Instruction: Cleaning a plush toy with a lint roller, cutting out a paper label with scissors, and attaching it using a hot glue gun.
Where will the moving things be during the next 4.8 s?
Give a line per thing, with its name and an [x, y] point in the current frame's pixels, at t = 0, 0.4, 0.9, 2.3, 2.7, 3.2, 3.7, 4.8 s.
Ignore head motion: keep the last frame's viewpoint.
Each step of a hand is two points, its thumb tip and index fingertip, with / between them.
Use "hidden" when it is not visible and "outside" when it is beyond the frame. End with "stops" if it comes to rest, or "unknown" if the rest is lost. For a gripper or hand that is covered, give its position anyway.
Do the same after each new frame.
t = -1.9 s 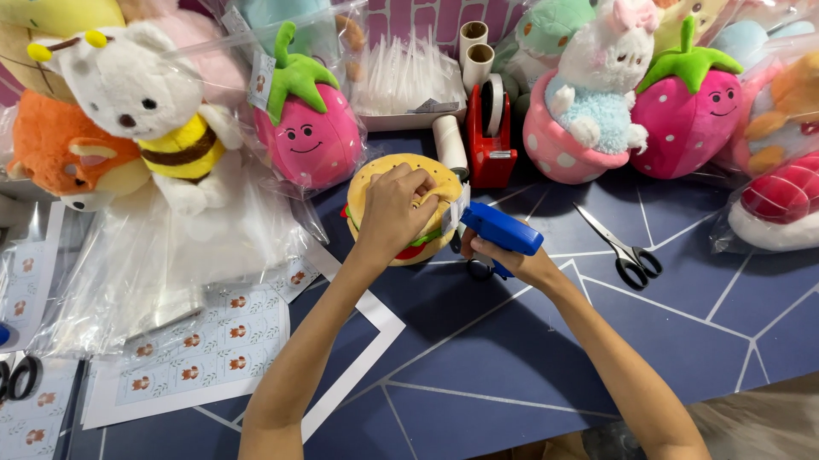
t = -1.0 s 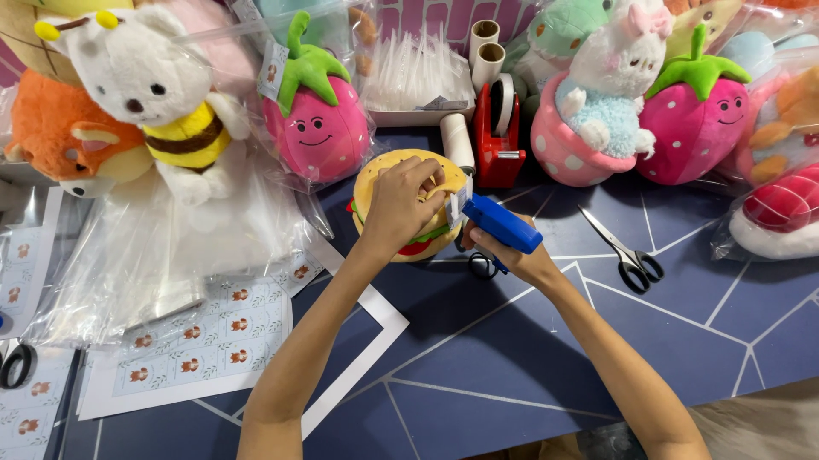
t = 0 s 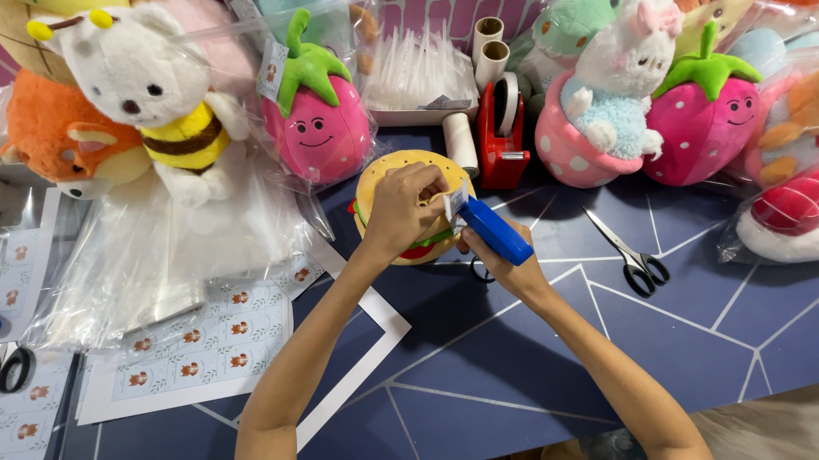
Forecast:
left hand: [449, 198]/[447, 194] [450, 198]/[448, 197] [449, 200]/[445, 197] [444, 201]/[436, 181] stops
right hand: [460, 231]/[457, 250] [458, 229]/[455, 245] [458, 228]/[456, 245] [464, 225]/[465, 235] [466, 224]/[465, 232] [461, 218]/[461, 229] [459, 216]/[461, 228] [466, 221]/[470, 231]

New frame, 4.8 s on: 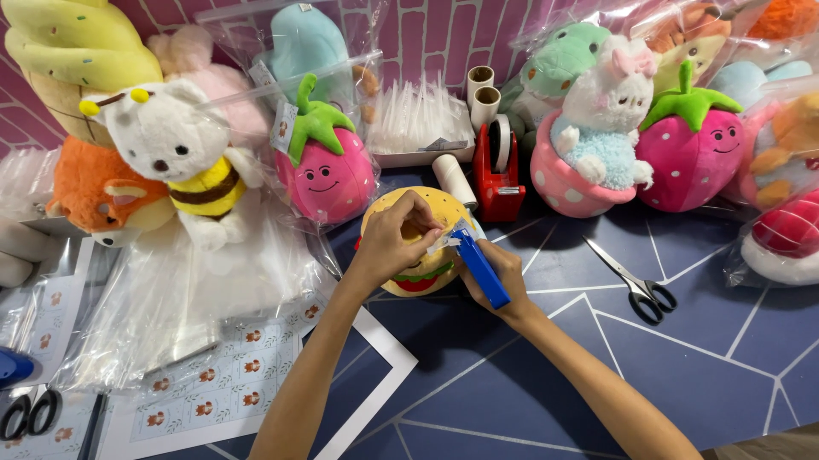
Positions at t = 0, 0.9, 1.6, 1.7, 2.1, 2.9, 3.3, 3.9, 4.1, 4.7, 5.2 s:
blue tagging gun: [477, 267] [496, 271] [511, 275] [512, 276] [523, 287] [560, 287] [597, 271] [602, 280] [577, 270] [579, 262] [579, 262]
small paper label: [450, 236] [457, 243] [470, 242] [472, 241] [476, 248] [469, 244] stops
left hand: [442, 236]/[431, 223] [432, 224]/[425, 218] [437, 223]/[430, 216] [437, 222]/[431, 216] [442, 221]/[438, 214] [436, 219]/[435, 213] [442, 225]/[445, 213] [446, 233]/[448, 226] [434, 233]/[441, 223] [389, 238]/[392, 212] [412, 290]/[391, 208]
right hand: [463, 256]/[468, 265] [467, 265]/[467, 280] [479, 275]/[475, 283] [480, 276]/[476, 284] [493, 286]/[486, 293] [528, 282]/[512, 292] [567, 261]/[546, 267] [577, 250]/[594, 248] [573, 263]/[583, 259] [496, 255]/[492, 232] [461, 243]/[457, 232]

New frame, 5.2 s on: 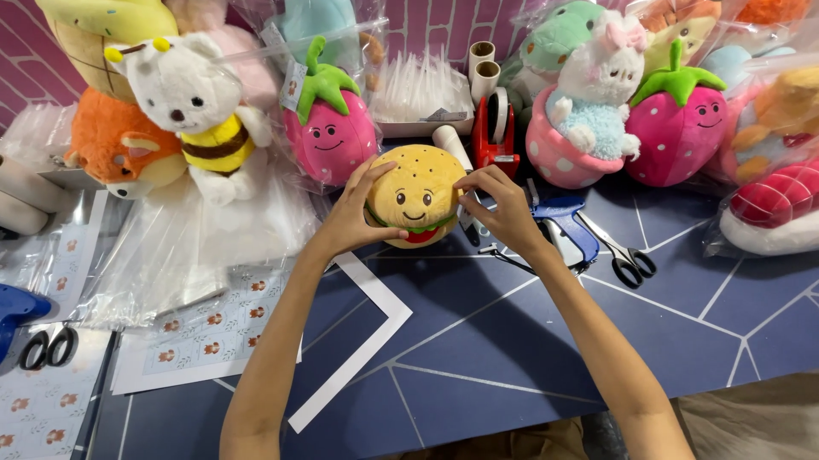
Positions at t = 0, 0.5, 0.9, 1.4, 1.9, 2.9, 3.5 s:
burger plush toy: [415, 195] [413, 191] [417, 193] [414, 194] [421, 178] stops
left hand: [411, 237]/[395, 161] [409, 224]/[389, 157] [412, 230]/[394, 159] [403, 224]/[373, 158] [408, 199]/[380, 142] [371, 218]/[354, 186] [194, 296]/[176, 270]
right hand: [459, 197]/[455, 185] [464, 194]/[452, 174] [467, 178]/[464, 159] [455, 182]/[455, 160] [462, 168]/[462, 146] [491, 189]/[484, 163] [393, 249]/[380, 251]

